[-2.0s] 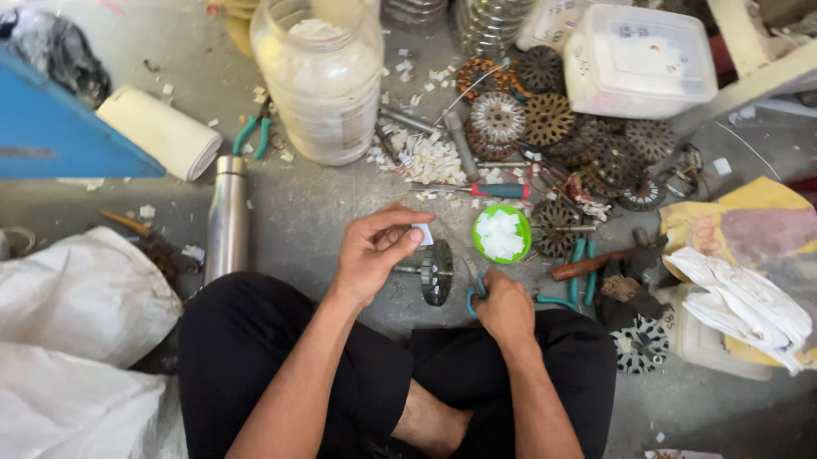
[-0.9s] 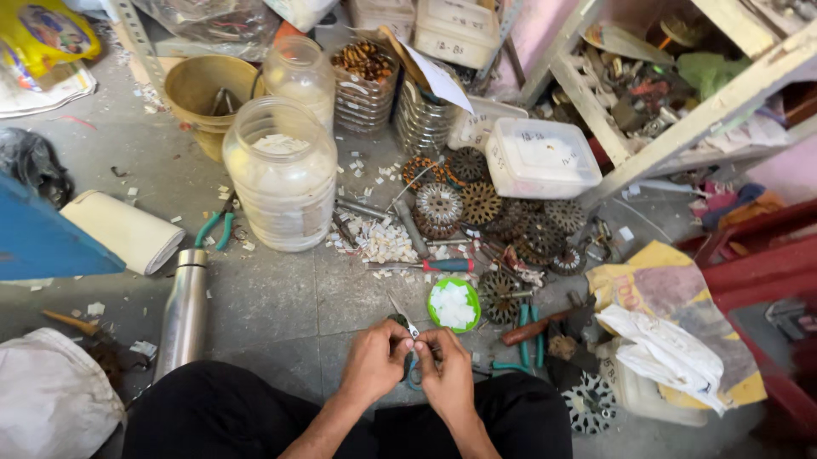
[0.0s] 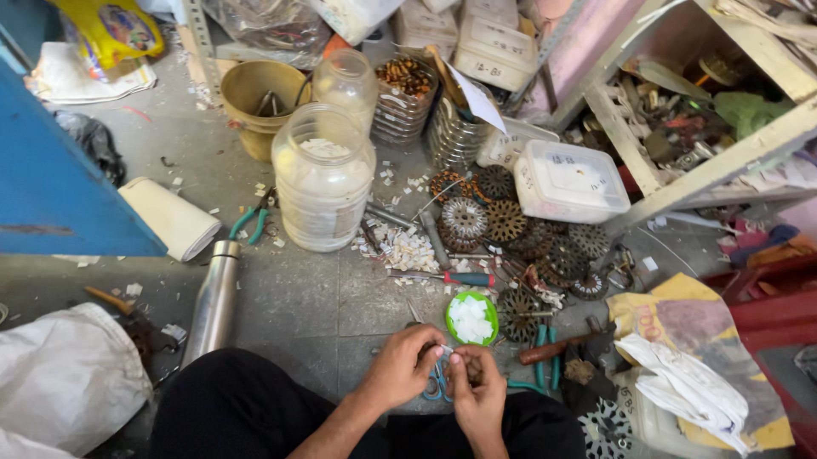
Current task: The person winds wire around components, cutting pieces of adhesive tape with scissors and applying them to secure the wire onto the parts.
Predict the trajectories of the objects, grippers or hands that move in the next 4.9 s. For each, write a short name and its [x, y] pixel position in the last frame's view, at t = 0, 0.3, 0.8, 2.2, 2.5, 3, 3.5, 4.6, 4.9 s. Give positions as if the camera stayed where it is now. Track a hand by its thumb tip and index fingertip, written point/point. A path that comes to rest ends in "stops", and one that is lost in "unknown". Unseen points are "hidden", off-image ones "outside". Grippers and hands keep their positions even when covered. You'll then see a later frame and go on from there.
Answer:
dark slotted stator with shaft: [416, 342] [416, 342] [416, 342] [416, 342] [416, 342] [414, 359] [417, 360] [425, 366] [430, 366]
small white tape piece: [447, 351] [445, 356] [451, 357] [436, 360] [445, 353] [435, 361] [422, 361] [433, 364] [433, 364]
left hand: [440, 349]/[439, 345] [441, 355]/[440, 349] [446, 359]/[442, 351] [435, 364]/[429, 359] [435, 365]/[436, 356] [418, 344]/[404, 345] [405, 355]/[405, 349] [413, 364]/[416, 354] [414, 364]/[422, 350]
right hand: [454, 358]/[455, 354] [451, 360]/[450, 358] [457, 359]/[456, 360] [436, 367]/[434, 356] [444, 362]/[445, 349] [437, 365]/[440, 355] [427, 365]/[429, 353] [434, 367]/[435, 360] [436, 368]/[436, 363]

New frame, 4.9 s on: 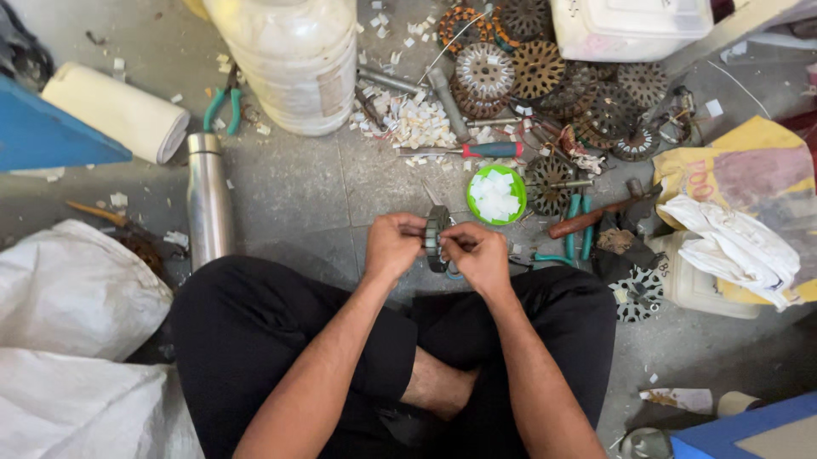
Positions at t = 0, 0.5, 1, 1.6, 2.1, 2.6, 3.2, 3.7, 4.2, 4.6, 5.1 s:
blue-handled scissors: [448, 227] [448, 227] [448, 227] [448, 227] [448, 227] [462, 246] [454, 280] [425, 299] stops
dark slotted stator with shaft: [438, 238] [431, 237] [435, 231] [364, 186] stops
small white tape piece: [440, 237] [436, 238] [451, 225] [447, 242] [452, 230] [414, 215] [379, 212] [373, 205] stops
left hand: [420, 239]/[428, 224] [424, 230]/[431, 217] [435, 221]/[426, 201] [442, 234]/[447, 215] [449, 234]/[445, 231] [413, 222]/[413, 202] [379, 223]/[379, 197] [374, 214]/[370, 191] stops
right hand: [444, 241]/[444, 237] [442, 241]/[443, 231] [460, 224]/[462, 220] [456, 252]/[455, 243] [461, 236]/[466, 226] [465, 266]/[478, 247] [467, 357]/[437, 319] [426, 365]/[419, 342] [425, 358]/[420, 344] stops

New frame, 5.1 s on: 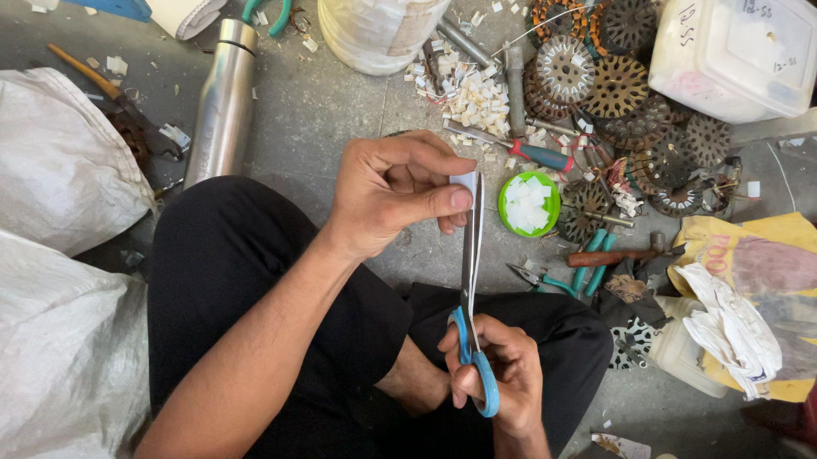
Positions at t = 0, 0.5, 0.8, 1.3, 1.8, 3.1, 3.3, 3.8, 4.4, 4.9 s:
blue-handled scissors: [468, 301] [468, 304] [469, 306] [484, 295] [480, 235] [499, 233] stops
small white tape piece: [463, 187] [463, 191] [462, 192] [460, 193] [495, 227] [500, 221] [508, 218] [494, 224] [503, 229] [500, 236]
left hand: [460, 194]/[468, 170] [460, 199]/[468, 171] [459, 199]/[467, 171] [454, 197]/[463, 175] [489, 226]/[499, 208] [484, 211]/[486, 204] [495, 224]/[497, 213] [492, 219]/[495, 209] [504, 230]/[505, 221] [502, 243]/[500, 237]
right hand: [460, 368]/[446, 344] [467, 372]/[450, 349] [472, 377]/[450, 352] [465, 347]/[457, 326] [472, 264]/[488, 256] [511, 234]/[529, 225] [512, 231]/[518, 226] [494, 242]/[498, 232] [501, 239]/[506, 226] [500, 241]/[501, 236]

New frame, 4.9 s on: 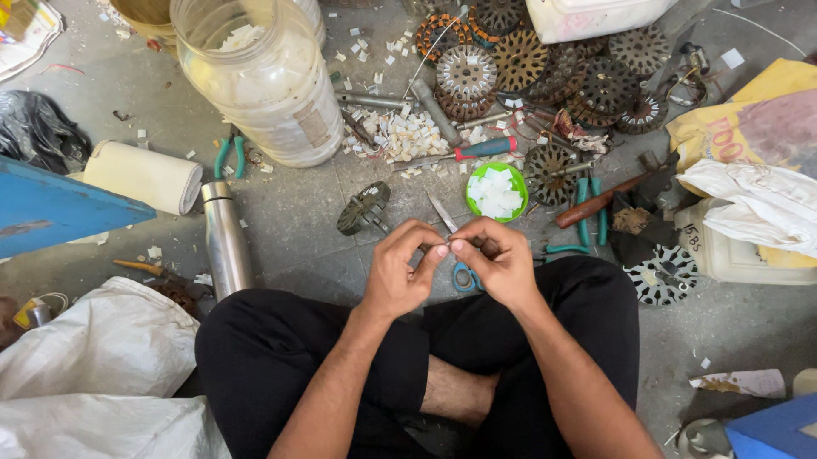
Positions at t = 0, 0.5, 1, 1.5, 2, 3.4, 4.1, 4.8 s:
dark slotted stator with shaft: [364, 208] [364, 208] [364, 208] [416, 212] [412, 224] [426, 249] [425, 251] [435, 245]
small white tape piece: [448, 242] [453, 234] [454, 223] [457, 218] [455, 219] [425, 240] [426, 247] [431, 251]
left hand: [445, 248]/[440, 244] [449, 251]/[443, 231] [421, 243]/[419, 200] [409, 223]/[388, 193] [401, 213]/[384, 208] [421, 231]/[412, 231] [421, 236]/[413, 233] [427, 235]/[417, 233]
right hand: [456, 245]/[457, 240] [458, 244]/[457, 227] [461, 236]/[462, 214] [464, 227]/[466, 209] [462, 229]/[463, 212] [435, 253]/[425, 240] [433, 252]/[433, 245] [497, 201]/[504, 183]

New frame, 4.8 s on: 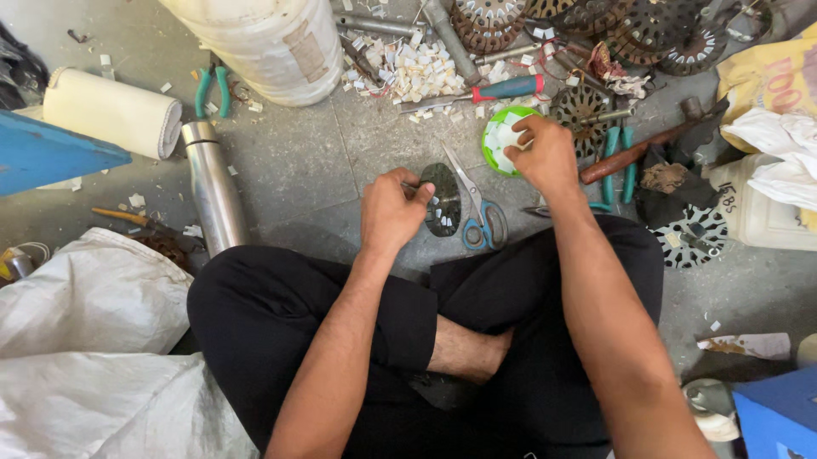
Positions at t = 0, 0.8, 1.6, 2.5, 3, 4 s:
dark slotted stator with shaft: [440, 199] [437, 206] [437, 215] stops
small white tape piece: hidden hidden hidden [505, 154] [456, 202] [475, 198]
left hand: [430, 187]/[419, 185] [427, 195]/[424, 175] [440, 202]/[440, 184] [451, 191]/[447, 169] [455, 191]/[463, 178] [473, 205]/[471, 193]
right hand: [507, 150]/[515, 130] [492, 168]/[501, 145] [486, 142]/[493, 128] [503, 137]/[508, 132] [469, 215]/[465, 201] [483, 206]/[487, 196]

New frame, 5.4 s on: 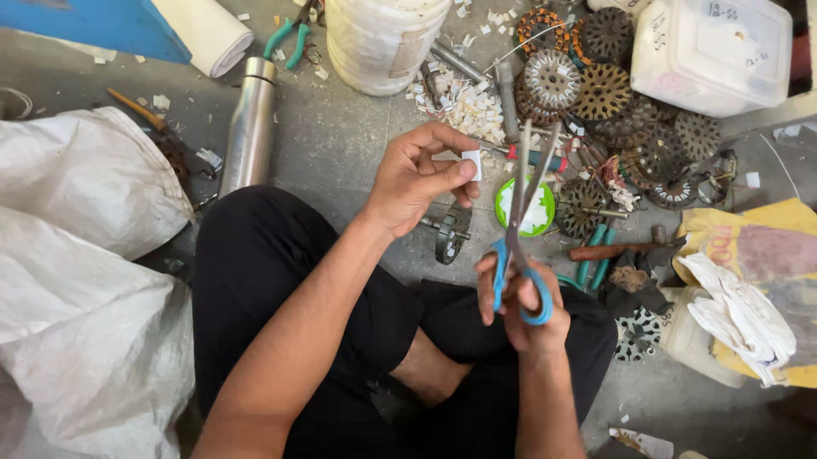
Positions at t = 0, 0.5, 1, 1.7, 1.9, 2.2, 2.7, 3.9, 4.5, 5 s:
blue-handled scissors: [513, 237] [468, 259] [468, 258] [469, 256] [468, 258] [468, 256] [468, 257] [493, 218] stops
small white tape piece: [471, 164] [461, 157] [457, 156] [455, 156] [454, 158] [453, 155] [452, 156] [509, 218] [509, 226] [513, 224]
left hand: [469, 167]/[472, 150] [458, 160]/[455, 145] [456, 157]/[454, 145] [452, 157]/[453, 142] [451, 158]/[452, 142] [449, 157]/[451, 140] [448, 158]/[450, 142] [507, 221]/[508, 206] [503, 220]/[504, 214] [498, 223]/[504, 221]
right hand: [525, 292]/[482, 268] [466, 313]/[451, 298] [463, 312]/[451, 298] [465, 311]/[458, 303] [464, 311]/[459, 305] [464, 311]/[458, 305] [464, 312]/[459, 305] [523, 224]/[525, 211] [516, 221]/[519, 220] [519, 232]/[527, 230]

